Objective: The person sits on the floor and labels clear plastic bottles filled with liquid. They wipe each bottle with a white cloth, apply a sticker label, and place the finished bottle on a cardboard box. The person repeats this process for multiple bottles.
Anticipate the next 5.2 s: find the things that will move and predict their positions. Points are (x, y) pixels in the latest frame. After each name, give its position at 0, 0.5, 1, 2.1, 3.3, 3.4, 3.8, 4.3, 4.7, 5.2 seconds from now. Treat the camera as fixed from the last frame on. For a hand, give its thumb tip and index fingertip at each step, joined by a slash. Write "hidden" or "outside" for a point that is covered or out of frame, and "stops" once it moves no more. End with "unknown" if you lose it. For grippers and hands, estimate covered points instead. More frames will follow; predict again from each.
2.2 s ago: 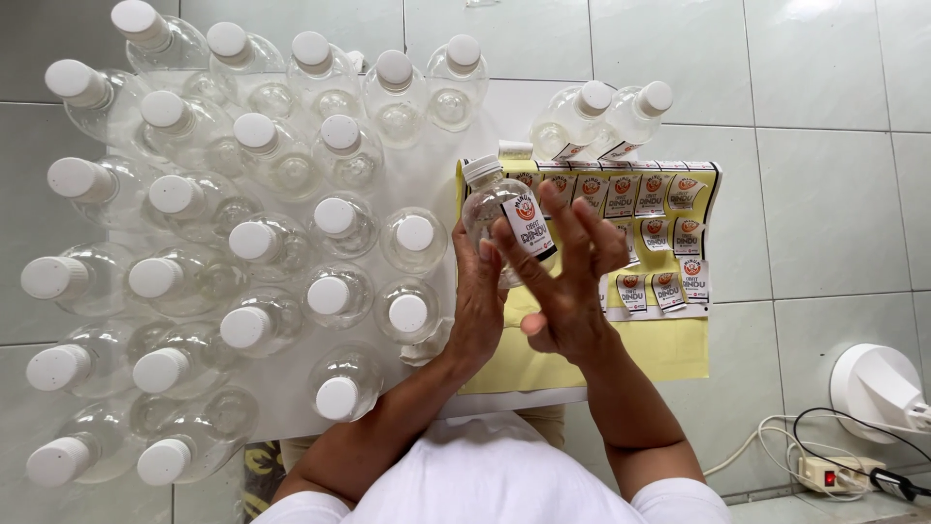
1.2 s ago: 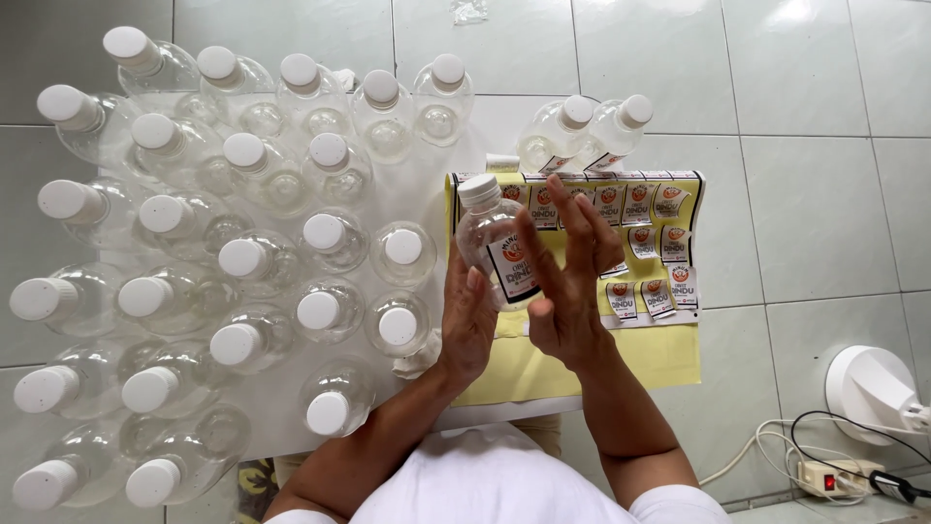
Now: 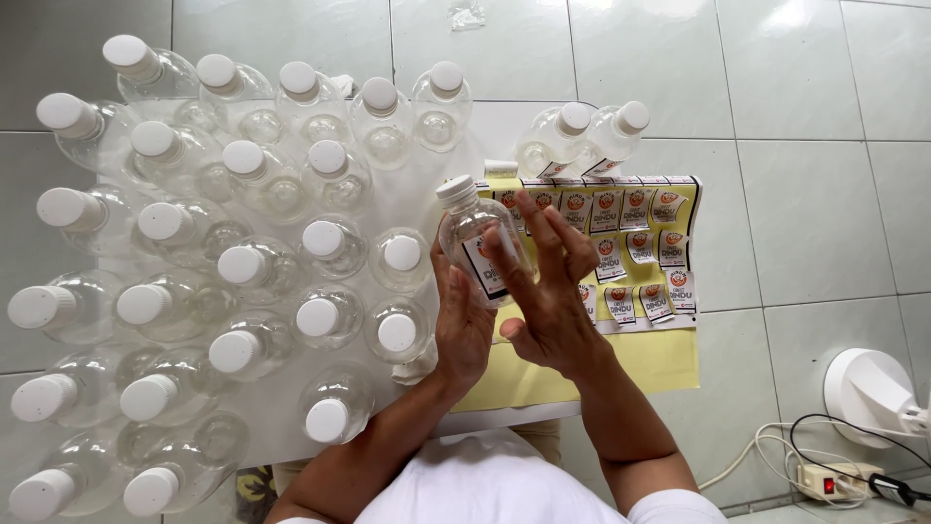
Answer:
clear plastic bottle with white cap: (482, 242) (483, 237) (487, 238) (529, 260) (491, 128) (492, 128) (492, 131) (491, 138) stops
clear plastic bottle with white cap: (441, 109) (441, 109) (441, 109) (441, 109) (441, 109) (441, 109) (441, 109) (441, 109) (441, 109) (442, 64)
left hand: (449, 270)/(446, 217) (442, 269)/(447, 215) (440, 278)/(449, 217) (553, 294)/(504, 220) (516, 268)/(510, 227) stops
right hand: (501, 341)/(483, 230) (495, 342)/(456, 255) (500, 326)/(472, 238) (540, 239)/(534, 189) (498, 107)/(496, 75) (499, 108)/(498, 76) (498, 111)/(499, 77) (457, 98)/(452, 48) (439, 100)/(429, 53) (456, 70)/(436, 8)

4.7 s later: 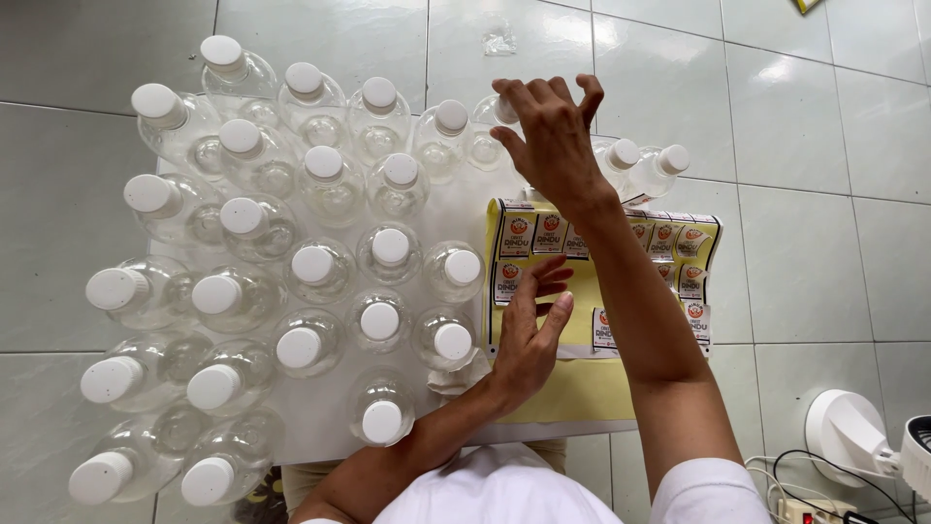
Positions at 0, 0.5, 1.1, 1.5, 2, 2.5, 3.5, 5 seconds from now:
clear plastic bottle with white cap: (492, 132) (521, 99) (572, 279) (565, 292) (554, 286) (558, 284) (549, 287) (554, 296)
white cloth: (457, 376) (457, 376) (457, 376) (457, 376) (457, 376) (518, 413) (612, 270) (594, 277)
left hand: (568, 300)/(564, 260) (567, 300)/(564, 262) (591, 340)/(546, 262) (597, 352)/(554, 274) (584, 354)/(543, 279) (578, 352)/(557, 287) (576, 343)/(549, 277) (555, 330)/(552, 280)
right hand: (497, 129)/(496, 85) (536, 107)/(538, 52) (624, 285)/(614, 232) (630, 317)/(628, 255) (475, 419)/(475, 391) (532, 420)/(530, 407) (600, 284)/(643, 282) (601, 296)/(595, 275)

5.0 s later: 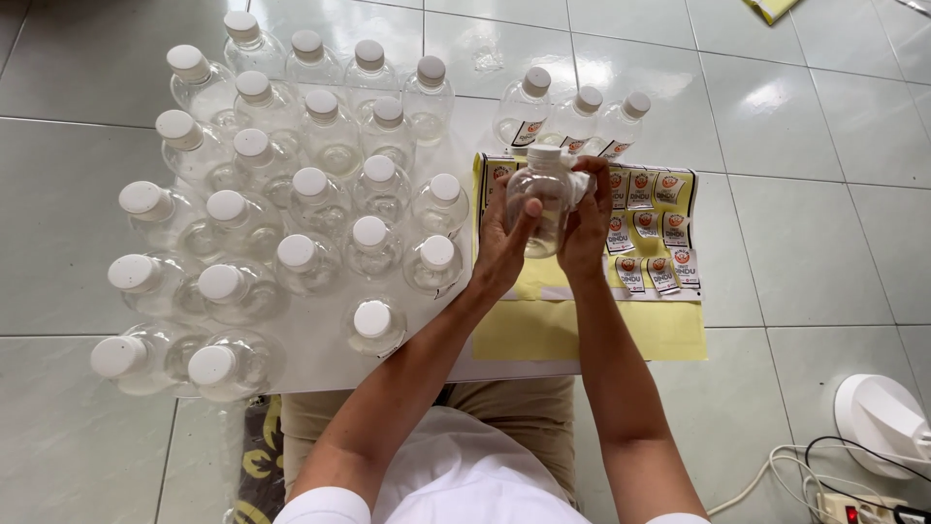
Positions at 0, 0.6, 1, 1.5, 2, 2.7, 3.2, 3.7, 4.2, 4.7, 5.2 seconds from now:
clear plastic bottle with white cap: (540, 201) (556, 204) (536, 194) (539, 190) (532, 188) (521, 182) (509, 187) (532, 193) (546, 200) (538, 181) (541, 176)
white cloth: (576, 185) (567, 158) (567, 160) (579, 177) (568, 182) (526, 194) (579, 223) (569, 186) (555, 153) (551, 153) (575, 152)
left hand: (536, 201)/(534, 172) (556, 204)/(531, 162) (541, 199)/(512, 166) (555, 203)/(520, 164) (537, 195)/(518, 162) (493, 184)/(520, 172) (456, 185)/(511, 173) (509, 186)/(531, 181) (536, 193)/(527, 151) (530, 173)/(524, 167) (519, 169)/(541, 167)
right hand: (580, 183)/(573, 168) (595, 182)/(574, 153) (576, 190)/(566, 154) (574, 183)/(559, 167) (558, 190)/(561, 145) (531, 217)/(523, 198) (639, 209)/(587, 224) (579, 194)/(553, 193) (588, 192)/(573, 156) (590, 173)/(552, 159) (583, 155)/(566, 120)

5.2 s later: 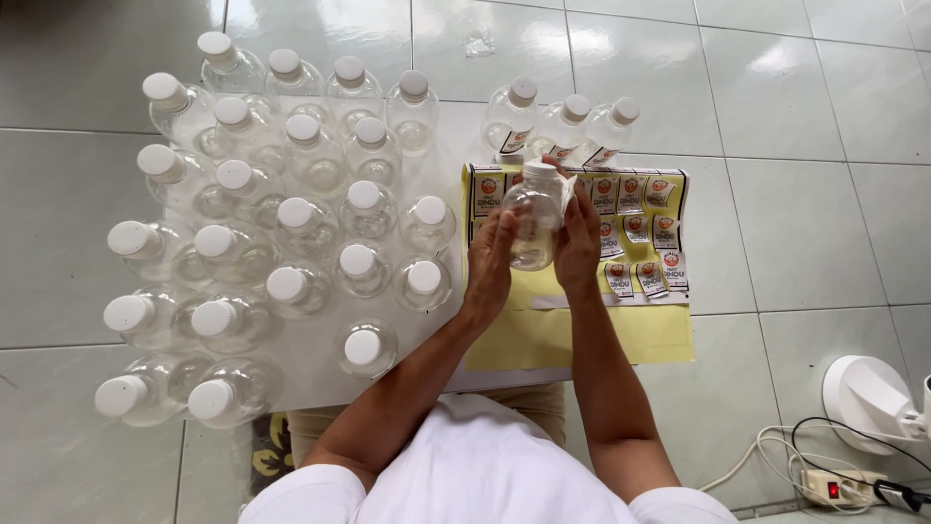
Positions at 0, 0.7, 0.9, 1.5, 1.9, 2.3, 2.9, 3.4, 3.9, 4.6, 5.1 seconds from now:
clear plastic bottle with white cap: (532, 217) (527, 213) (524, 210) (520, 215) (513, 212) (510, 204) (517, 214) (542, 226) (565, 237) (526, 207) (502, 197)
white cloth: (566, 194) (562, 167) (556, 168) (583, 182) (545, 244) (571, 194) hidden hidden hidden hidden hidden
sticker label with orange logo: hidden hidden hidden hidden hidden hidden hidden (481, 224) (481, 224) (481, 224) (501, 216)
left hand: (510, 214)/(533, 205) (535, 216)/(530, 196) (519, 217)/(526, 197) (502, 220)/(521, 202) (497, 216)/(517, 198) (482, 205)/(519, 185) (506, 222)/(516, 192) (575, 254)/(526, 178) (584, 275)/(558, 213) (549, 240)/(529, 201) (510, 219)/(510, 187)
right hand: (573, 199)/(558, 160) (565, 201)/(549, 169) (570, 196)/(540, 184) (595, 198)/(597, 171) (556, 242)/(542, 241) (585, 208)/(584, 181) (533, 218)/(521, 219) (587, 221)/(535, 194) (640, 215)/(557, 196) (515, 234)/(501, 209) (500, 246)/(499, 222)

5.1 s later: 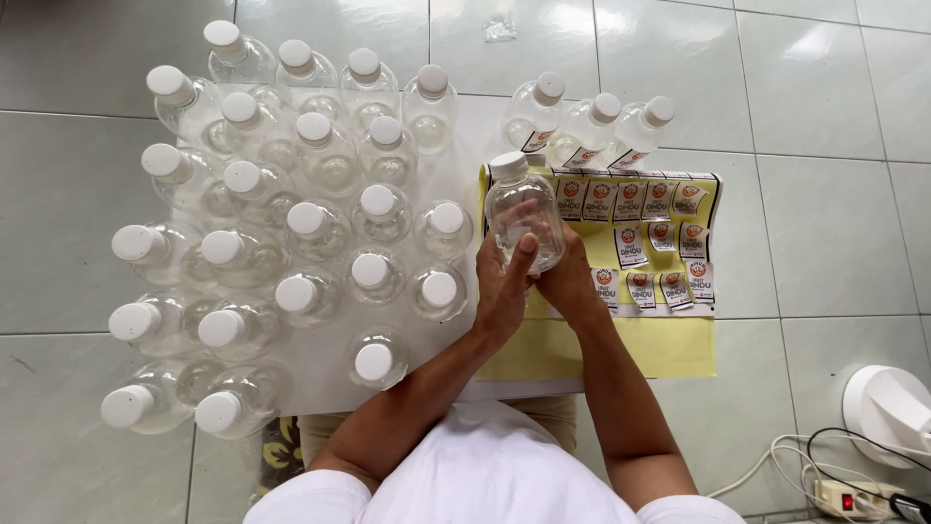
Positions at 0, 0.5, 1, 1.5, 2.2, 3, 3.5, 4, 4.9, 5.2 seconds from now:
clear plastic bottle with white cap: (524, 214) (523, 213) (521, 212) (536, 212) (556, 211) (560, 208) stops
sticker label with orange logo: (521, 232) (542, 223) (563, 215) (602, 208) (605, 218) (593, 222) (592, 220) (602, 220) (615, 221) (597, 228)
left hand: (532, 241)/(532, 201) (527, 239)/(533, 199) (516, 236)/(527, 206) (538, 234)/(513, 202) (532, 236)/(527, 188) (547, 240)/(522, 172) (545, 241)/(522, 174) (541, 238)/(518, 170) (548, 246)/(527, 181) (550, 247)/(529, 189)
right hand: (517, 255)/(517, 230) (519, 249)/(522, 229) (565, 214)/(573, 197) (617, 209)/(634, 219) (597, 243)/(624, 210) (587, 246)/(607, 211) (587, 245)/(609, 208) (598, 244)/(622, 207) (619, 243)/(638, 209) (598, 244)/(616, 216)

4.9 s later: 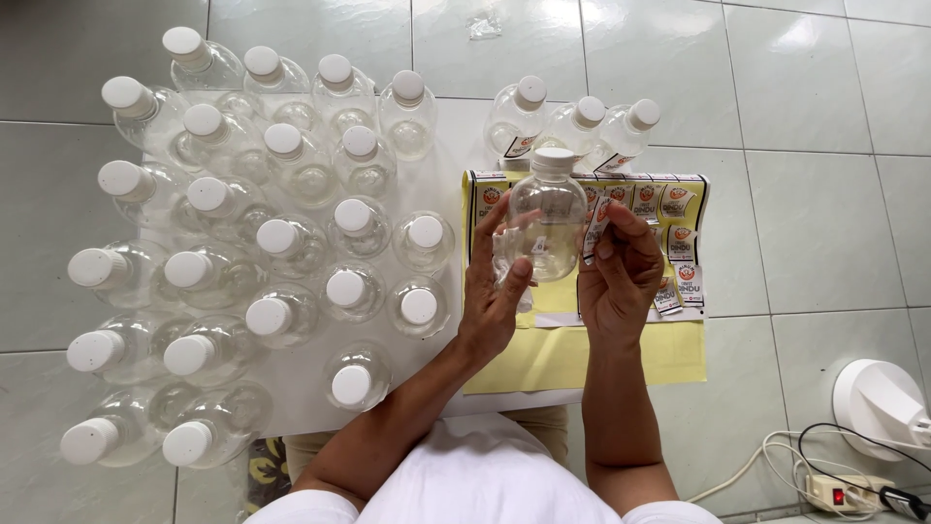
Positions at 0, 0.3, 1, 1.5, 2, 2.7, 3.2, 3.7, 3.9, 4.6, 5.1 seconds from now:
clear plastic bottle with white cap: (547, 217) (543, 217) (533, 214) (529, 214) (525, 214) (521, 217) (518, 217) (514, 216) (515, 216) (506, 204) (506, 198)
sticker label with orange logo: (596, 230) (576, 239) (560, 239) (558, 242) (549, 240) (546, 238) (545, 235) (545, 232) (544, 231) (533, 224) (535, 219)
left hand: (525, 260)/(503, 191) (528, 260)/(507, 198) (524, 255)/(496, 192) (518, 254)/(498, 197) (517, 252)/(492, 197) (548, 259)/(484, 194) (536, 252)/(479, 193) (538, 249)/(474, 190) (538, 249)/(474, 193) (528, 252)/(470, 194) (501, 254)/(468, 190)
right hand: (603, 250)/(622, 215) (581, 253)/(597, 224) (568, 253)/(573, 225) (567, 254)/(573, 228) (560, 253)/(561, 230) (549, 247)/(550, 227) (554, 247)/(584, 216) (549, 242)/(601, 208) (552, 241)/(595, 204) (558, 327)/(525, 235) (522, 317)/(523, 217)

